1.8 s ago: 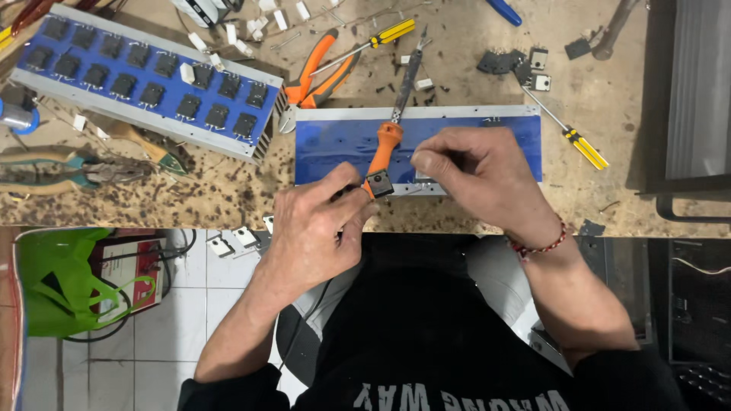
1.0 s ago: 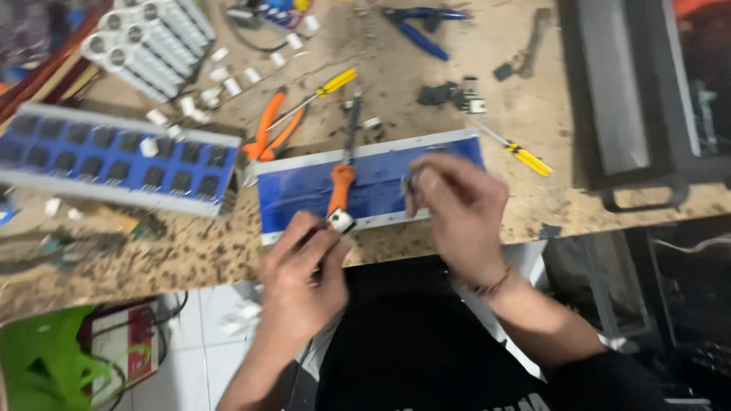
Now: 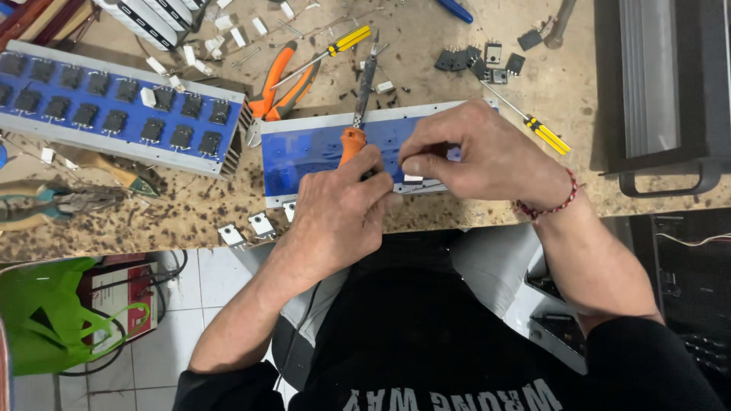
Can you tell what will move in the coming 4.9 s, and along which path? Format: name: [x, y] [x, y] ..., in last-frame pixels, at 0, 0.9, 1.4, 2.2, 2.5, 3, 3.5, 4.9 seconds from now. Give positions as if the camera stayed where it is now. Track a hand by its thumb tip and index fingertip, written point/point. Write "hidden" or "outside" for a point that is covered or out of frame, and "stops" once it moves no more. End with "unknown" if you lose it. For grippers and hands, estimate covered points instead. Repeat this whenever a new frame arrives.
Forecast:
chain of transistors on wire: [318, 207] [333, 203] [330, 188] [387, 210] [392, 233] [384, 247] [344, 270] [265, 248]
left hand: [395, 191]/[381, 196] [400, 206]/[401, 200] [400, 206]/[404, 212] [382, 197]/[392, 180] [400, 188]/[424, 187] [383, 193]/[409, 203] [344, 199]/[368, 222] [258, 240]/[260, 216]
right hand: [403, 167]/[399, 169] [419, 175]/[406, 185] [414, 181]/[407, 183] [421, 173]/[410, 153] [426, 166]/[418, 159] [419, 152]/[411, 163] [377, 173]/[372, 187] [323, 178]/[373, 168]

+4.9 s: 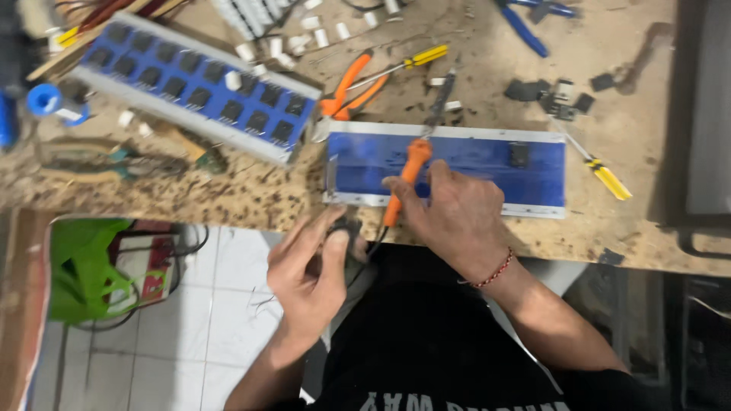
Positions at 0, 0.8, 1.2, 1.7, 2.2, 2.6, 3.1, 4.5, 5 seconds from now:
orange-handled soldering iron: [420, 148] [522, 232] [497, 265] [490, 262] [486, 265] stops
chain of transistors on wire: [340, 240] [339, 193] [347, 201] [349, 203] [354, 204] stops
left hand: [337, 231]/[340, 210] [387, 178]/[378, 153] [390, 184]/[389, 160] [395, 196]/[391, 165] [392, 185]/[396, 167] [377, 197]/[398, 191] [380, 210]/[400, 194] [377, 203]/[395, 196] [379, 203]/[395, 197]
right hand: [390, 183]/[437, 182] [525, 276]/[524, 253] [510, 291]/[515, 270] [504, 286]/[511, 267] [497, 293]/[504, 271] [487, 297]/[499, 268] [488, 295]/[498, 268] [495, 293]/[500, 268] [493, 289]/[502, 270]

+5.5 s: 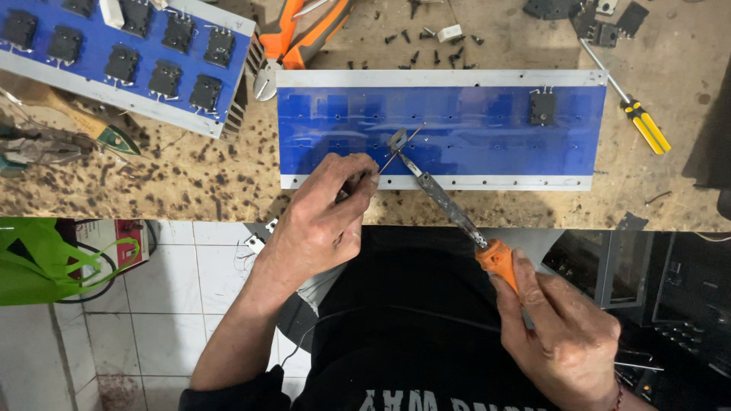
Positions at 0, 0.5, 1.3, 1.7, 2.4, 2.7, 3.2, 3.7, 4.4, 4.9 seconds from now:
orange-handled soldering iron: [490, 253] [489, 251] [496, 249] [494, 250] [494, 245] [495, 246] [502, 244] [507, 245] stops
chain of transistors on wire: [326, 195] [330, 191] [334, 188] [335, 189] [334, 188] [338, 193] [360, 185] [363, 180] [358, 183] [360, 186]
left hand: [348, 192]/[374, 186] [348, 189]/[375, 184] [351, 184]/[375, 181] [361, 183]/[368, 190] [349, 189]/[374, 186] [370, 189]/[374, 198] [385, 151]/[382, 114] [404, 134]/[405, 120] [395, 138]/[395, 132] [392, 151]/[389, 144]
right hand: [501, 277]/[516, 255] [499, 283]/[513, 252] [509, 272]/[522, 252] [502, 272]/[523, 252] [508, 267]/[521, 251] [510, 264]/[523, 256] [514, 263]/[531, 250] [518, 266]/[537, 250] [520, 261]/[539, 246] [526, 269]/[544, 242]

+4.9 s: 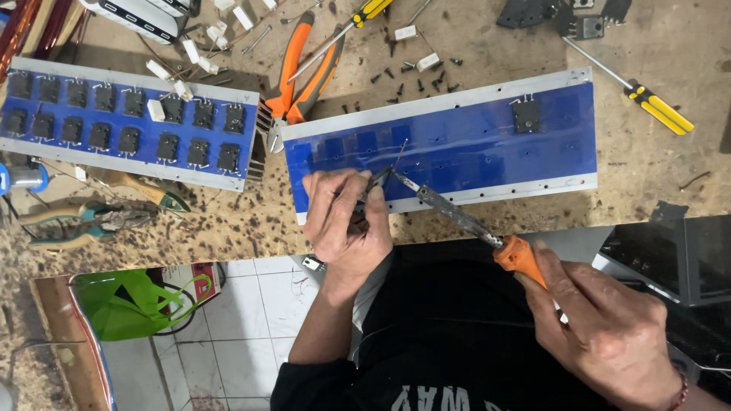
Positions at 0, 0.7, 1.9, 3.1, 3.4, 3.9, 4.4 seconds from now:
left hand: [373, 184]/[367, 180] [367, 178]/[376, 176] [361, 187]/[376, 174] [365, 186]/[371, 179] [365, 188]/[370, 182] [359, 178]/[362, 168] [373, 178]/[375, 172]
right hand: [529, 276]/[538, 248] [538, 274]/[546, 243] [543, 287]/[533, 243] [524, 293]/[503, 255] [517, 293]/[526, 258] [516, 283]/[528, 251] [523, 292]/[528, 250]

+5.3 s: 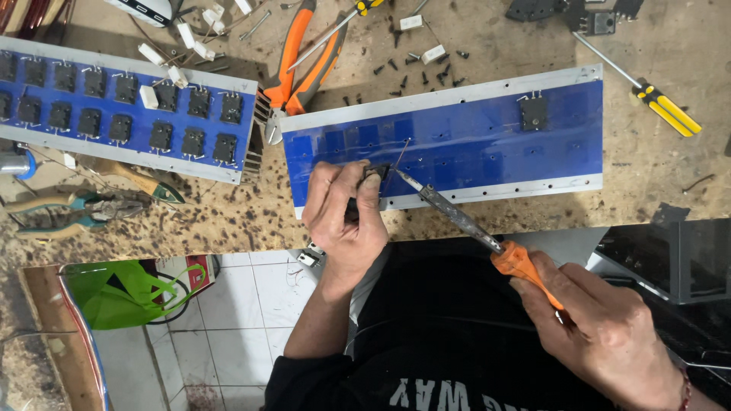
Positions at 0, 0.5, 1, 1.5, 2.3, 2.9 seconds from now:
orange-handled soldering iron: [507, 256] [506, 255] [582, 236] [632, 229] [711, 244] [531, 174]
chain of transistors on wire: [345, 215] [344, 215] [342, 219] [433, 217] [396, 132] [379, 182]
left hand: [369, 173]/[366, 166] [370, 172]/[367, 162] [372, 165]/[371, 160] [450, 118]/[453, 88] [483, 92]/[490, 103] [489, 300]/[445, 233]
right hand: [523, 288]/[534, 256] [525, 287]/[533, 256] [588, 272]/[585, 279] [628, 280]/[577, 250] [694, 295]/[634, 261] [512, 243]/[488, 218]

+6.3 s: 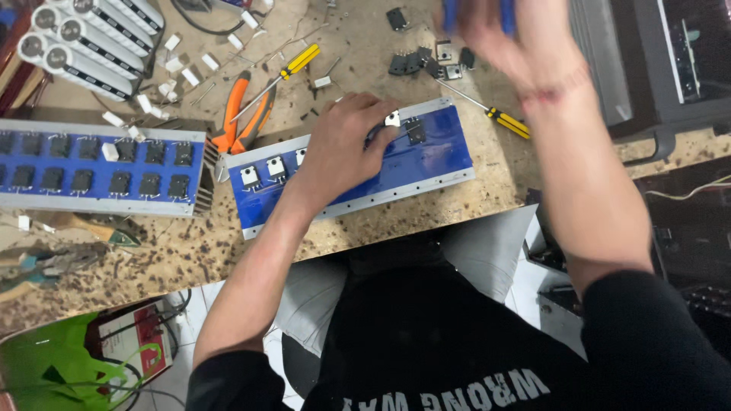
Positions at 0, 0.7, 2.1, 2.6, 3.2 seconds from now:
chain of transistors on wire: [321, 152] [316, 187] [319, 182] [316, 179] [311, 163]
blue-handled flush cutters: [477, 14] [439, 200] [431, 184] [427, 177] [430, 130]
left hand: [395, 137]/[399, 109] [376, 145]/[379, 142] [387, 146]/[390, 141] [385, 142]/[386, 137] [373, 94]/[370, 95]
right hand: outside [429, 213]/[434, 214] [415, 192]/[430, 182] [410, 191]/[429, 182] [424, 164]/[449, 158]

